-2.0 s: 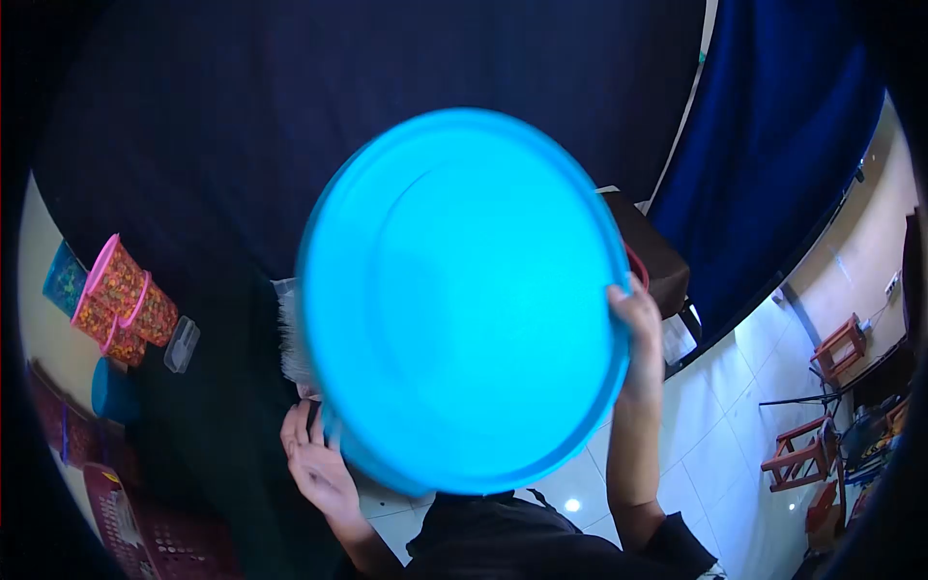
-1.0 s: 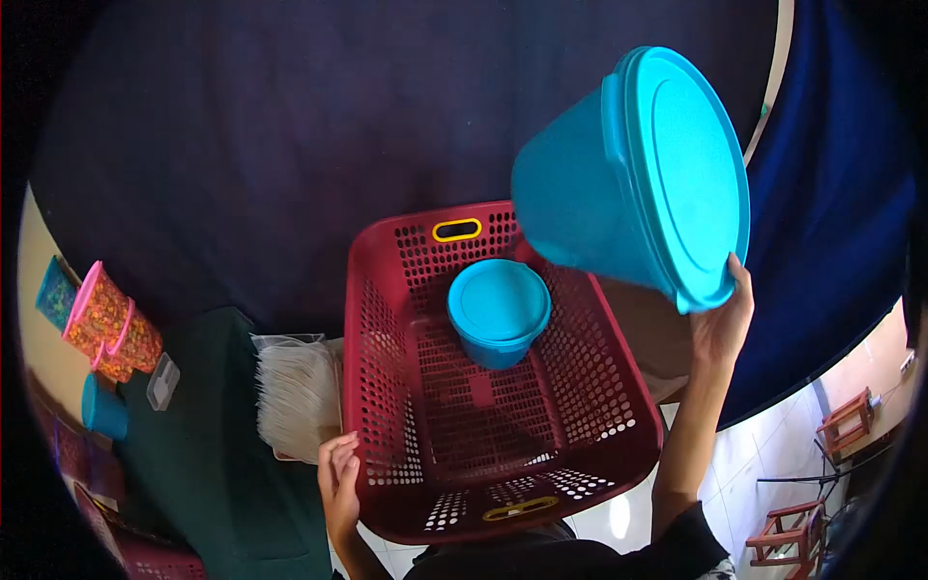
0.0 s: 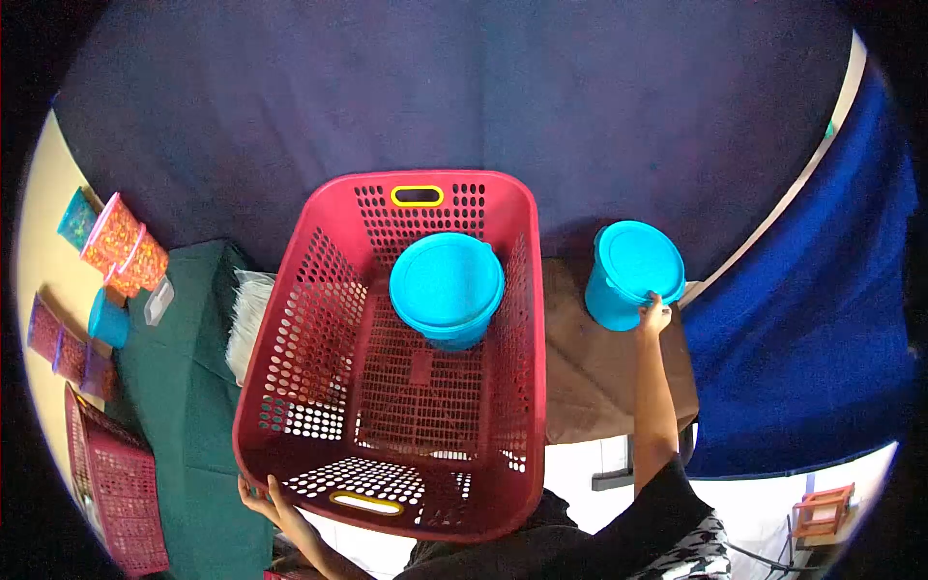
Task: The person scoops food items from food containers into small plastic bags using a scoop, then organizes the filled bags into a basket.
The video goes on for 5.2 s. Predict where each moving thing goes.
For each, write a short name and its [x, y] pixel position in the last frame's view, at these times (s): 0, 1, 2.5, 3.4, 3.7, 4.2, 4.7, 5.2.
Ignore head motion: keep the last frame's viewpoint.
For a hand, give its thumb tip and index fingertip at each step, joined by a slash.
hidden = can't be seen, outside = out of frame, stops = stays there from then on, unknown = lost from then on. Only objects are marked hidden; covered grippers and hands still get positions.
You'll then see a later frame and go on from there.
blue lidded plastic tub: [635, 275] [671, 262] stops
blue lidded plastic tub: [447, 290] [461, 282] [587, 120] [603, 262] [600, 263] stops
maroon plastic basket with yellow handles: [406, 360] [414, 344] [404, 353] [406, 357] [406, 356] [415, 344] [430, 306] [430, 306]
left hand: [264, 481]/[241, 473] [285, 478]/[259, 482] [296, 492]/[276, 484] [298, 488]/[276, 485] [298, 491]/[274, 487] [223, 541]/[215, 541] [189, 557]/[194, 558] [144, 529]/[159, 533]
right hand: [655, 290]/[657, 300] [685, 278]/[698, 286] [675, 226]/[709, 207] [611, 299]/[600, 286] [608, 301]/[602, 282] [342, 488]/[347, 470] [181, 524]/[171, 509] [128, 439]/[125, 430]

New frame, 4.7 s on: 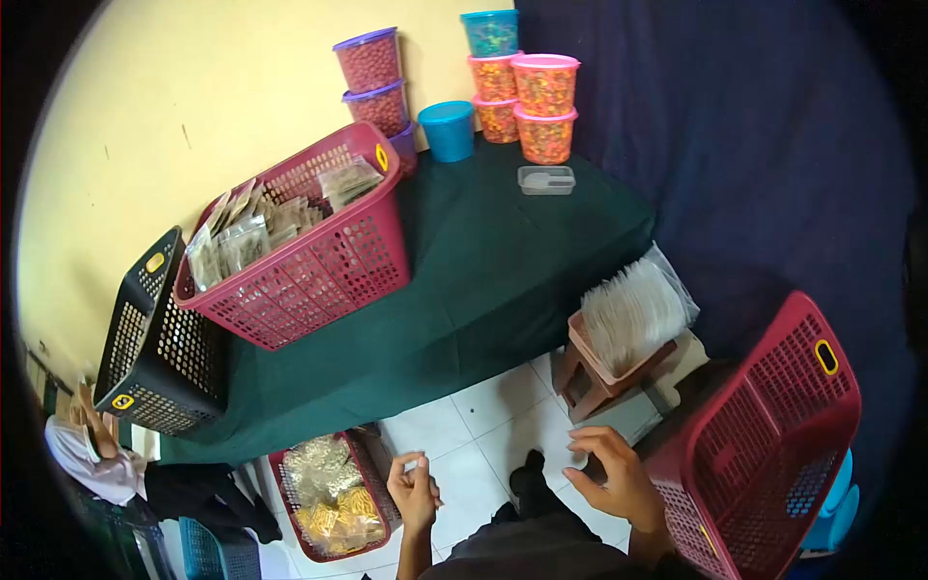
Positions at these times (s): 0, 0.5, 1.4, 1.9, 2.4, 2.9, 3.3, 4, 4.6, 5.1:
blue tub of brown snacks: [448, 132] [448, 132] [448, 132] [448, 132] [448, 132] [448, 132] [448, 128] [468, 166] [481, 214] [483, 218]
round blue lid: [445, 112] [445, 112] [445, 112] [445, 112] [445, 112] [445, 112] [445, 110] [464, 146] [481, 192] [480, 199]
left hand: [422, 458]/[423, 461] [359, 359]/[382, 384] [396, 262]/[409, 283] [415, 236]/[426, 254] [421, 248]/[436, 261] [450, 194]/[457, 201] [470, 189]/[472, 194] [448, 195]/[436, 203] [466, 217]/[442, 224] [496, 229]/[443, 222]
right hand: [570, 473]/[576, 449] [522, 291]/[521, 277] [537, 236]/[542, 229] [584, 293]/[591, 292] [552, 217]/[555, 214] [475, 138]/[473, 139] [462, 112]/[462, 120] [493, 158]/[493, 159] [541, 166]/[538, 167] [454, 164]/[465, 161]

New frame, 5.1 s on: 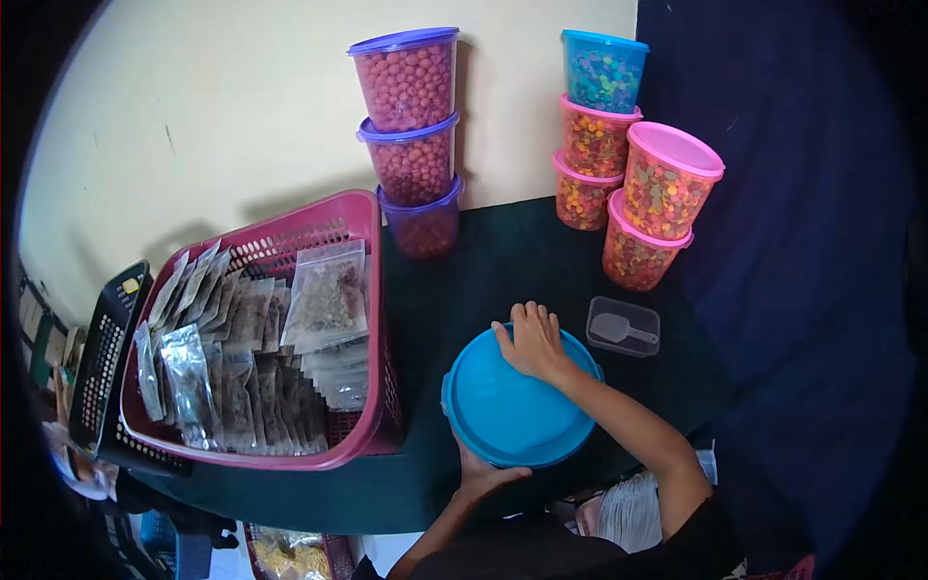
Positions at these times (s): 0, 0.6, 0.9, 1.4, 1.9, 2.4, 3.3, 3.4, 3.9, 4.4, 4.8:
round blue lid: [521, 393] [524, 392] [524, 389] [540, 388] [656, 320] [699, 377] [690, 368] stops
left hand: [525, 472]/[456, 414] [524, 474]/[474, 425] [522, 470]/[473, 422] [501, 469]/[473, 424] [515, 463]/[484, 425] [503, 468]/[477, 436] [516, 468]/[491, 425] [506, 465]/[485, 425] [500, 462]/[462, 421] [564, 537]/[561, 507] [585, 568]/[591, 541]
right hand: [497, 329]/[516, 320] [499, 321]/[516, 313] [503, 320]/[522, 308] [514, 329]/[550, 296] [726, 313]/[719, 313] [718, 408]/[711, 412] [586, 412]/[582, 400] [591, 412]/[575, 400] [619, 464]/[624, 459] [598, 532]/[614, 525] [614, 535]/[618, 532]

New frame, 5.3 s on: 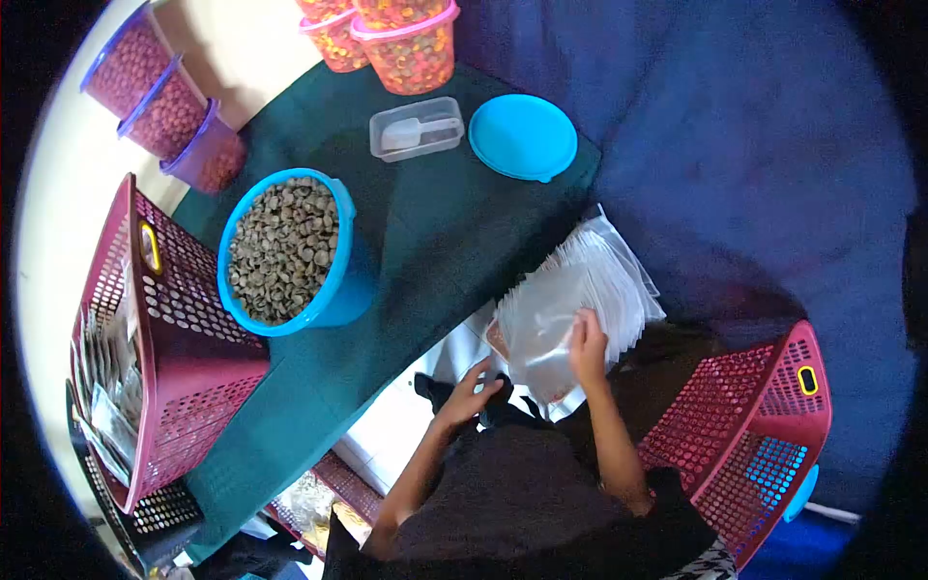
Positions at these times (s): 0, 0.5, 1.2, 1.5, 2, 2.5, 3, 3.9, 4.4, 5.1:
clear plastic zip bag: [548, 336] [359, 362] [234, 414] [204, 410] [210, 416] [207, 424] [208, 417] [234, 388] [248, 408] [242, 409]
left hand: [500, 380]/[490, 361] [265, 367]/[371, 302] [172, 431]/[207, 316] [183, 443]/[211, 323] [202, 470]/[205, 338] [203, 472]/[193, 344] [211, 464]/[192, 353] [246, 450]/[228, 336] [295, 449]/[237, 352] [277, 440]/[217, 383]
right hand: [577, 319]/[578, 312] [425, 338]/[420, 330] [287, 378]/[285, 362] [237, 408]/[203, 365] [228, 402]/[190, 380] [223, 403]/[185, 387] [226, 413]/[195, 404] [251, 397]/[232, 398] [260, 406]/[251, 403] [375, 94]/[372, 84]

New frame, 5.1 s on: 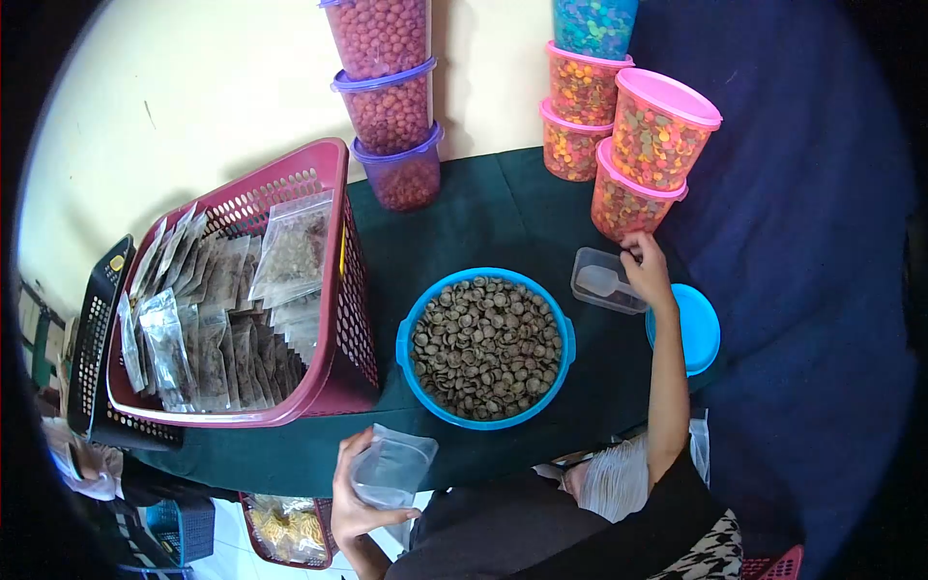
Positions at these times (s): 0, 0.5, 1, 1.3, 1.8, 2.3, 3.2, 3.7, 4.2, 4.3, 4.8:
clear plastic zip bag: [392, 473] [354, 493] [400, 452] [398, 453] [396, 456] [415, 449] [427, 446] [423, 434] [429, 429] [432, 429] [417, 456]
translucent plastic scoop: [606, 283] [601, 280] [610, 256] [571, 383] [421, 441] [571, 346] [526, 390] [531, 391] [514, 368] [518, 375] [527, 405]
left hand: [418, 515]/[373, 435] [300, 486]/[277, 452] [430, 486]/[346, 420] [426, 488]/[354, 425] [426, 486]/[363, 427] [436, 487]/[383, 421] [448, 491]/[386, 394] [449, 481]/[391, 384] [464, 478]/[394, 391] [465, 472]/[392, 392] [459, 483]/[368, 434]
right hand: [625, 257]/[626, 246] [616, 289]/[621, 276] [622, 278]/[624, 272] [565, 405]/[568, 389] [481, 462]/[470, 436] [615, 365]/[625, 351] [538, 371]/[536, 355] [544, 416]/[571, 411] [526, 396]/[552, 389] [535, 398]/[559, 388] [447, 347]/[444, 341]

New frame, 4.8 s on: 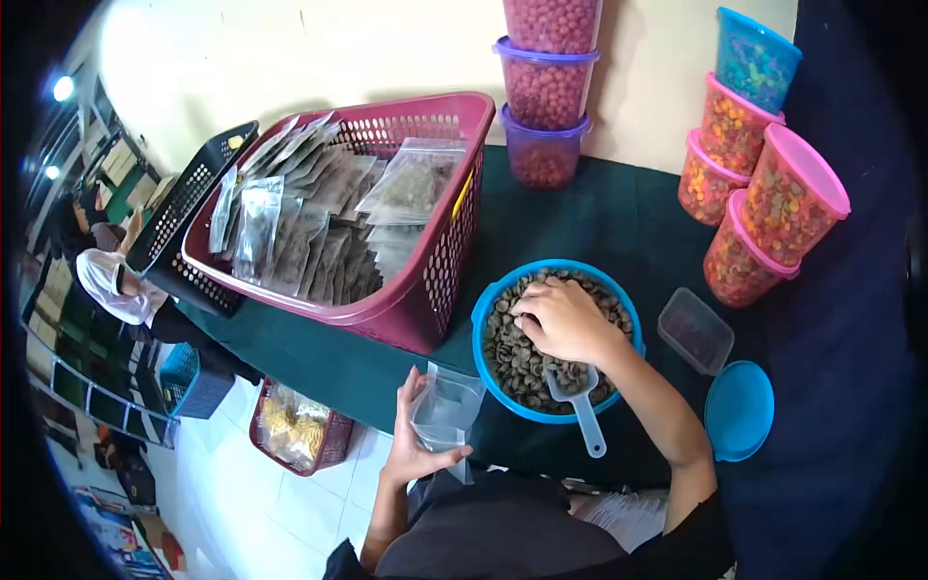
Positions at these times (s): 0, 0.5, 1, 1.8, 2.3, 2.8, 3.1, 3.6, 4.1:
clear plastic zip bag: [447, 410] [442, 391] [432, 382] [438, 390] [456, 384] [482, 384] [490, 392] [409, 390] [410, 392]
translucent plastic scoop: [577, 397] [577, 397] [575, 394] [573, 389] [586, 367] [583, 349] [493, 332] [557, 385] [506, 444]
scoopful of brown snack pieces: hidden hidden hidden [570, 377] [578, 359] [568, 359] [493, 365] [419, 389] [410, 398]
left hand: [470, 453]/[412, 371] [454, 438]/[425, 341] [423, 431]/[433, 332] [424, 435]/[456, 347] [458, 435]/[457, 337] [486, 435]/[476, 333] [500, 439]/[478, 334] [421, 442]/[398, 346] [393, 430]/[396, 361]
right hand: [524, 323]/[523, 316] [555, 384]/[552, 375] [538, 364]/[542, 340] [608, 452]/[620, 426] [638, 424]/[623, 414] [702, 333]/[671, 353] [531, 318]/[531, 334] [731, 411]/[674, 422] [616, 520]/[574, 513]

